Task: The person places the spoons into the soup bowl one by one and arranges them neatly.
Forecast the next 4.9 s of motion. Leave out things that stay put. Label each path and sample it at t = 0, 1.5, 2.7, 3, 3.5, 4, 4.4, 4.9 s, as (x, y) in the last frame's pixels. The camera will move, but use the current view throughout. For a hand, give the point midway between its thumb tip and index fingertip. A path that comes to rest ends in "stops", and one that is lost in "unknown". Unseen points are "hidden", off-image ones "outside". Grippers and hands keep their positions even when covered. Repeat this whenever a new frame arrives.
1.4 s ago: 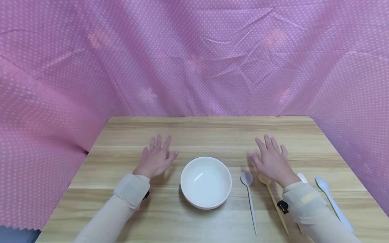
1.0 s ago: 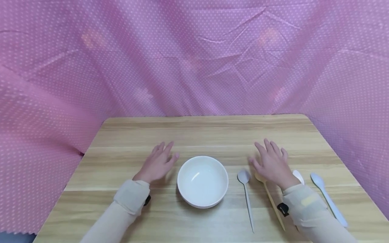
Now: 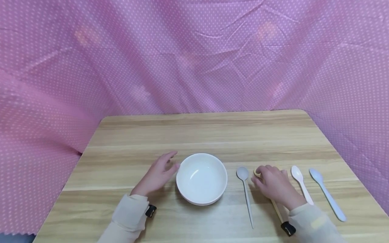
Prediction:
thin gray spoon: (246, 193) (246, 192) (243, 178) (243, 179) (243, 178) (243, 177) (246, 176) (250, 171)
left hand: (176, 157) (178, 170) stops
right hand: (250, 176) (246, 202) (250, 185) (250, 184) (250, 181) (250, 178) (253, 175) (258, 169)

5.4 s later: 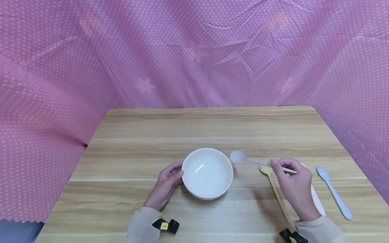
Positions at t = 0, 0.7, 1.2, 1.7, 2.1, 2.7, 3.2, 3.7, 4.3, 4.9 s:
thin gray spoon: (260, 163) (243, 169) (229, 175) (223, 175) (219, 175) (216, 176) stops
right hand: (270, 163) (253, 167) (238, 170) (232, 170) (228, 170) (232, 172) (254, 177) (274, 181) (293, 184) (308, 190)

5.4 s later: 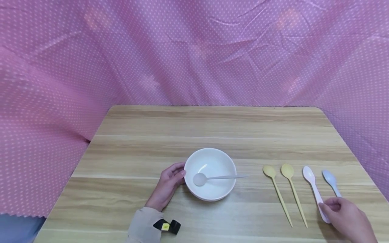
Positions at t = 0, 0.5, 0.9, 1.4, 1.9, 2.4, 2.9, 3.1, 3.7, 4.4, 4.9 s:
pale pink spoon: (316, 193) (316, 193) (315, 193) (319, 188) (295, 173) (256, 176) (234, 182) (228, 182) (221, 182) (218, 183) (217, 182)
right hand: (318, 201) (318, 205) (316, 206) (324, 198) (302, 183) (262, 184) (241, 188) (235, 188) (226, 187) (225, 185) (224, 184)

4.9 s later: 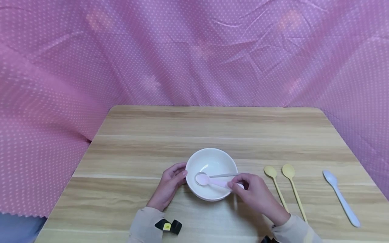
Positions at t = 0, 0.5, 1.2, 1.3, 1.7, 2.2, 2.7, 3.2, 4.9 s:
right hand: (226, 185) (229, 184) (253, 183) (257, 184) (266, 184) (276, 187) (295, 190) (314, 196) unknown

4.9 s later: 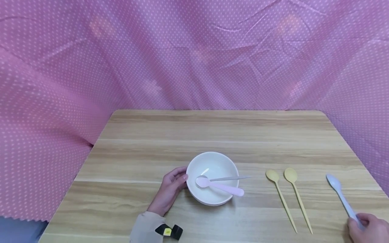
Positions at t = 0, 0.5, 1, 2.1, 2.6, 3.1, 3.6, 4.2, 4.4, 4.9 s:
light blue spoon: hidden hidden hidden (306, 182) (279, 175) (260, 172) (239, 176) (228, 179) (227, 180) (223, 182)

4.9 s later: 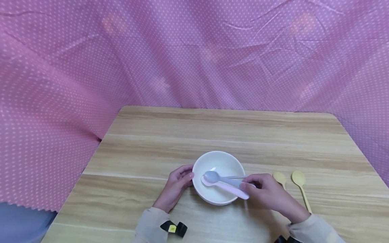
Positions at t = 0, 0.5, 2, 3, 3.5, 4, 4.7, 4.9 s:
right hand: (238, 185) (234, 183) (245, 182) (267, 195) (272, 198) (281, 200) (310, 209) (314, 212)

